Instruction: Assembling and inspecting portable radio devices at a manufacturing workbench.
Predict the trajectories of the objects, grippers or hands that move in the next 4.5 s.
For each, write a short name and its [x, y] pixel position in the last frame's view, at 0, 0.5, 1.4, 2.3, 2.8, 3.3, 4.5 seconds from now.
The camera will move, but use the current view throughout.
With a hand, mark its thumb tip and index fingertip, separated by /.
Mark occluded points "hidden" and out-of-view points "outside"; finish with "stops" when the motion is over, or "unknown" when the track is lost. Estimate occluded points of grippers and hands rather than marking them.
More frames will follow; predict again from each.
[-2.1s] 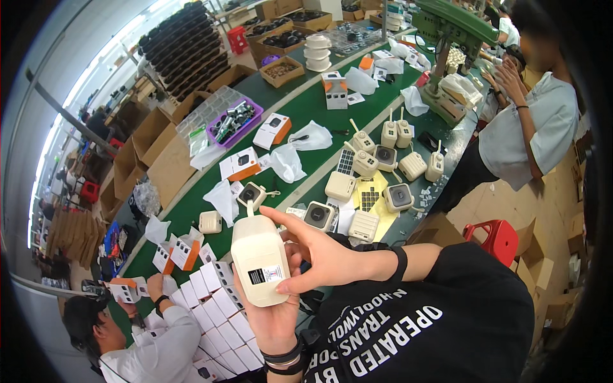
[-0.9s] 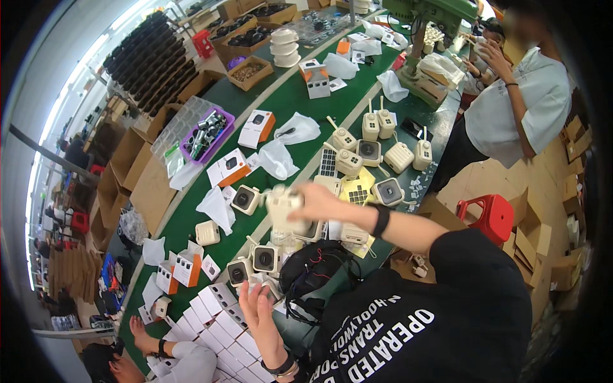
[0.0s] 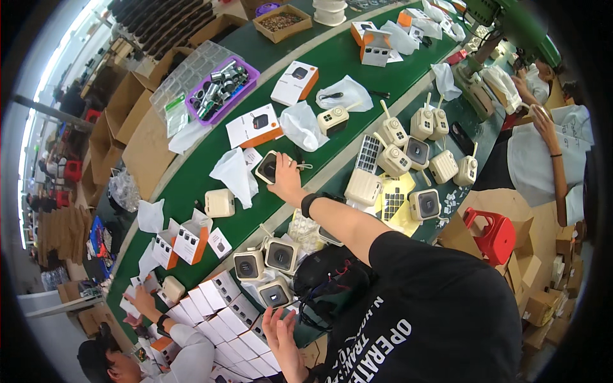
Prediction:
cream portable radio with strap: [271, 168] [294, 340] [296, 370] [276, 323] [276, 305] [265, 295] [324, 95]
cream portable radio with strap: [219, 203] [219, 203] [219, 203] [219, 203] [219, 203] [219, 203] [264, 155]
left hand: [277, 320]/[271, 308] [312, 376]/[241, 338] outside outside outside/[289, 378] outside/[266, 357] [245, 345]/[248, 331]
right hand: [270, 188]/[281, 154] [332, 338]/[318, 369] outside outside/[313, 371] outside/[341, 375] outside/[330, 377] [269, 172]/[267, 140]

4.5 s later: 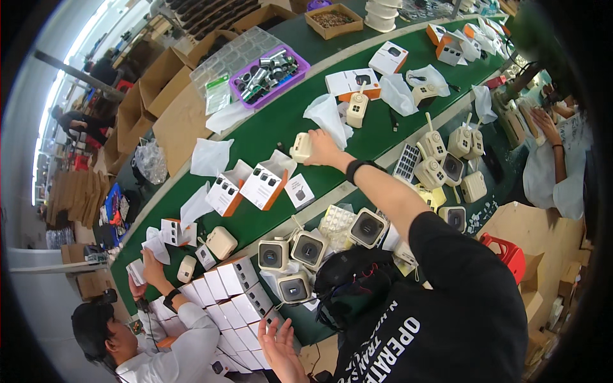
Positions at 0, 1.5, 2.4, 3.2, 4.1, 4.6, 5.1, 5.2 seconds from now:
cream portable radio with strap: [304, 147] [352, 360] [496, 209] [484, 205] stops
cream portable radio with strap: [221, 242] [221, 242] [221, 242] [221, 242] [343, 325] [357, 362] [336, 325] [337, 340]
left hand: [266, 333]/[268, 319] outside/[304, 366] [370, 332]/[364, 307] [335, 345]/[323, 327] [378, 378]/[306, 360] outside/[327, 376] outside/[340, 375] outside/[333, 379]
right hand: [308, 165]/[310, 132] outside/[377, 367] [489, 211]/[501, 216] [278, 225]/[285, 188] outside/[422, 363] outside outside outside

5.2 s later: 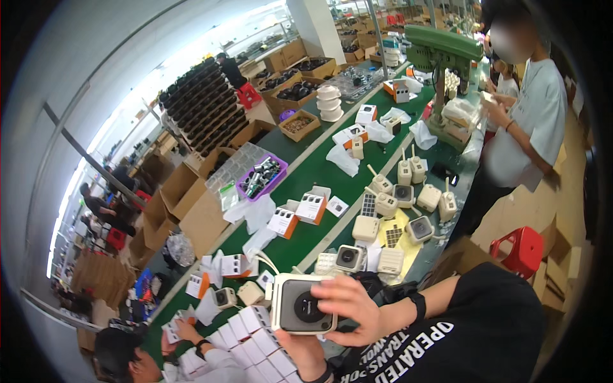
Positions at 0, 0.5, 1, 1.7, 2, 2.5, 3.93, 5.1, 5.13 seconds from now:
cream portable radio with strap: [305, 304] [315, 297] [320, 306] [321, 304] [302, 313] [324, 322] [345, 289] [322, 195] [322, 195]
cream portable radio with strap: [251, 294] [251, 294] [251, 294] [251, 294] [251, 294] [251, 294] [251, 294] [280, 251] [281, 251]
left hand: [275, 332]/[286, 298] [266, 326]/[288, 303] [275, 324]/[300, 304] [284, 317]/[304, 299] [278, 332]/[263, 312] [336, 342]/[269, 337] [308, 277]/[326, 251] [285, 325]/[289, 325] [285, 325]/[289, 325]
right hand: [327, 332]/[319, 298] [304, 353]/[291, 290] [313, 349]/[287, 312] [317, 340]/[307, 284] [320, 337]/[306, 283] [336, 330]/[302, 289] [362, 276]/[346, 251] [294, 267]/[279, 247] [295, 266]/[280, 247]

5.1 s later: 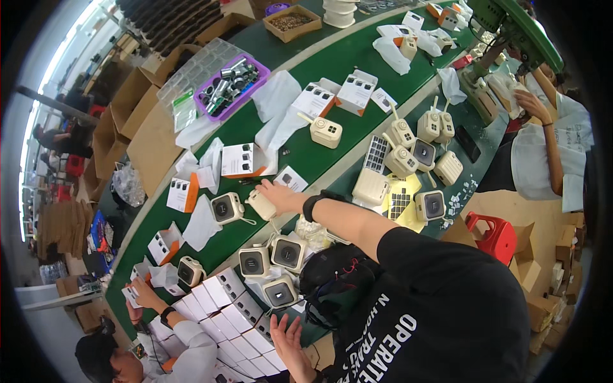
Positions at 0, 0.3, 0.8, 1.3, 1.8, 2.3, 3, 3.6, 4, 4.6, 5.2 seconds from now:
cream portable radio with strap: [262, 204] [256, 264] outside [305, 369] outside outside [311, 375] [316, 323] [324, 313] [310, 333] [362, 297]
left hand: [272, 330]/[273, 317] [276, 330]/[244, 320] outside/[260, 366] outside/[270, 356] outside/[264, 382] outside/[270, 376] outside/[304, 360] [292, 354]/[327, 325] [297, 365]/[333, 320] outside/[291, 333] [391, 343]/[366, 298]
right hand: [277, 215]/[258, 187] [275, 266]/[245, 253] outside outside/[326, 377] outside outside outside [362, 327]/[342, 302] [357, 359]/[346, 297] outside/[340, 328] [394, 289]/[367, 295]

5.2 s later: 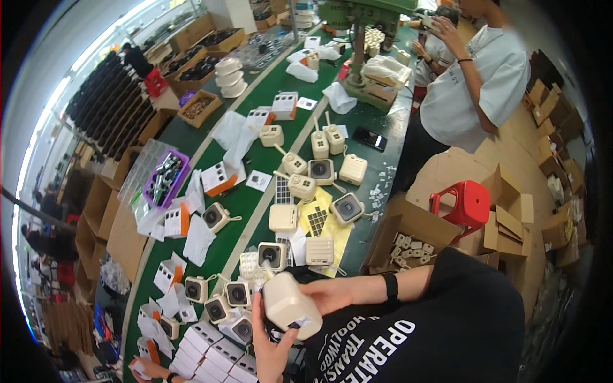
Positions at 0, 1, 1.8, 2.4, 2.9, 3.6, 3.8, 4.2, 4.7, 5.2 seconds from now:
cream portable radio with strap: [291, 305] [377, 160] [377, 160] [377, 160] hidden hidden hidden hidden hidden hidden
cream portable radio with strap: [216, 217] [216, 217] [230, 187] [265, 332] [236, 321] [238, 320] [234, 328] [235, 328] [249, 349] [263, 328]
left hand: [297, 330]/[256, 295] [268, 308]/[247, 293] [238, 339]/[227, 336] [269, 354]/[226, 340] [205, 347]/[221, 322] [203, 345]/[219, 321] [200, 371]/[195, 343] [207, 371]/[189, 345] outside/[206, 333] [225, 353]/[222, 300]
right hand: [297, 286]/[280, 299] [258, 181]/[260, 158] [216, 193]/[235, 169] [290, 342]/[244, 342] [264, 366]/[224, 291] [260, 368]/[220, 302] [269, 373]/[222, 309] [269, 367]/[226, 307] [279, 376]/[242, 346] [281, 331]/[250, 287]

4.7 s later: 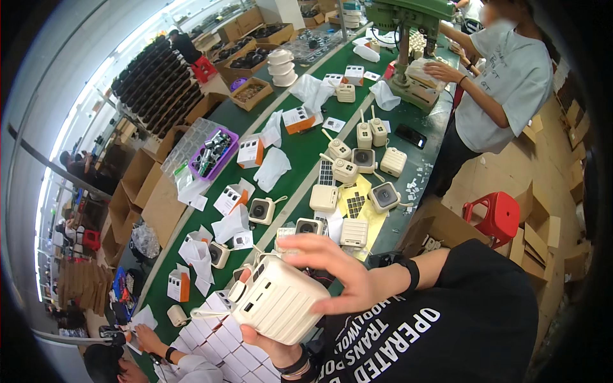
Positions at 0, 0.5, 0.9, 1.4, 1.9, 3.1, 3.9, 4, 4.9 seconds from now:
cream portable radio with strap: [282, 300] [308, 273] [345, 228] [422, 152] [416, 156] stops
cream portable radio with strap: [262, 211] [262, 211] [262, 211] [262, 211] [262, 211] [284, 285] [267, 280] [269, 281] [280, 300]
left hand: [234, 325]/[245, 273] [264, 286]/[269, 242] [307, 244]/[302, 234] [292, 245]/[297, 240] [277, 261]/[282, 257] [270, 291]/[246, 273] [245, 291]/[266, 268] [243, 291]/[266, 269] [245, 326]/[231, 301]
right hand: [313, 313]/[289, 268] [323, 270]/[299, 228] [349, 227]/[347, 202] [418, 158]/[432, 153] [292, 183]/[296, 159] [314, 279]/[285, 261] unknown

